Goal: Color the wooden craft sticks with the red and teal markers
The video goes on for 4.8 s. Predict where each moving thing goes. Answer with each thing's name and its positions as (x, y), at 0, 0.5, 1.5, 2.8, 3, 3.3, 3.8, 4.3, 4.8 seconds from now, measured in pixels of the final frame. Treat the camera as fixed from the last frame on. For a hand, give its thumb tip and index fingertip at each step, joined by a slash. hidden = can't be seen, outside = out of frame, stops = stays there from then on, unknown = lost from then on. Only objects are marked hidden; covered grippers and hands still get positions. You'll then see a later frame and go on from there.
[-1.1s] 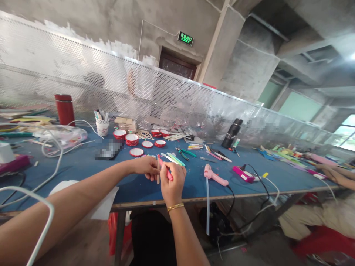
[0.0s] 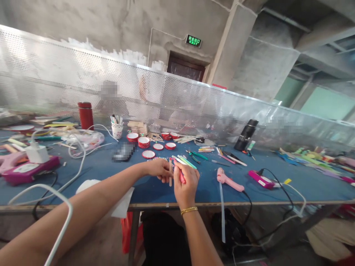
red marker: (179, 171) (179, 170) (171, 173) (174, 156) (175, 146) (179, 150) (183, 159) (173, 166) (174, 166)
wooden craft stick: (170, 173) (168, 172) (160, 171) (159, 166) (162, 164) (165, 162) (165, 168) stops
left hand: (173, 178)/(169, 181) (171, 177)/(164, 179) (167, 175)/(160, 179) (167, 169)/(161, 174) (170, 167)/(163, 171) (172, 166)/(165, 171) (170, 171)/(165, 176) (171, 172)/(165, 177) (172, 171)/(164, 179)
right hand: (177, 168)/(174, 165) (178, 168)/(177, 167) (170, 169)/(169, 167) (171, 151)/(170, 151) (172, 142)/(171, 144) (175, 145)/(175, 147) (179, 154)/(178, 158) (171, 162)/(170, 163) (172, 162)/(171, 162)

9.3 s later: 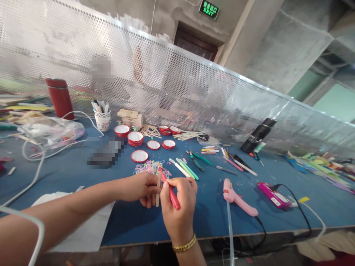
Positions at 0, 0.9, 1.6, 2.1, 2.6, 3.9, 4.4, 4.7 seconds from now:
red marker: (170, 189) (171, 189) (172, 189) (183, 191) (191, 194) (183, 192) (178, 193) (177, 191)
wooden craft stick: (158, 188) (158, 188) (158, 187) (171, 183) (196, 158) hidden hidden hidden
left hand: (168, 191)/(159, 200) (169, 191)/(159, 200) (169, 192)/(158, 201) (181, 193)/(172, 196) (201, 163)/(199, 168) (178, 192)/(169, 200) (176, 194)/(163, 201) (175, 195)/(163, 202)
right hand: (169, 184)/(167, 185) (169, 183)/(167, 185) (169, 183)/(168, 183) (181, 185)/(180, 180) (190, 188)/(189, 183) (180, 185)/(180, 182) (176, 185)/(173, 186) (176, 185)/(174, 187)

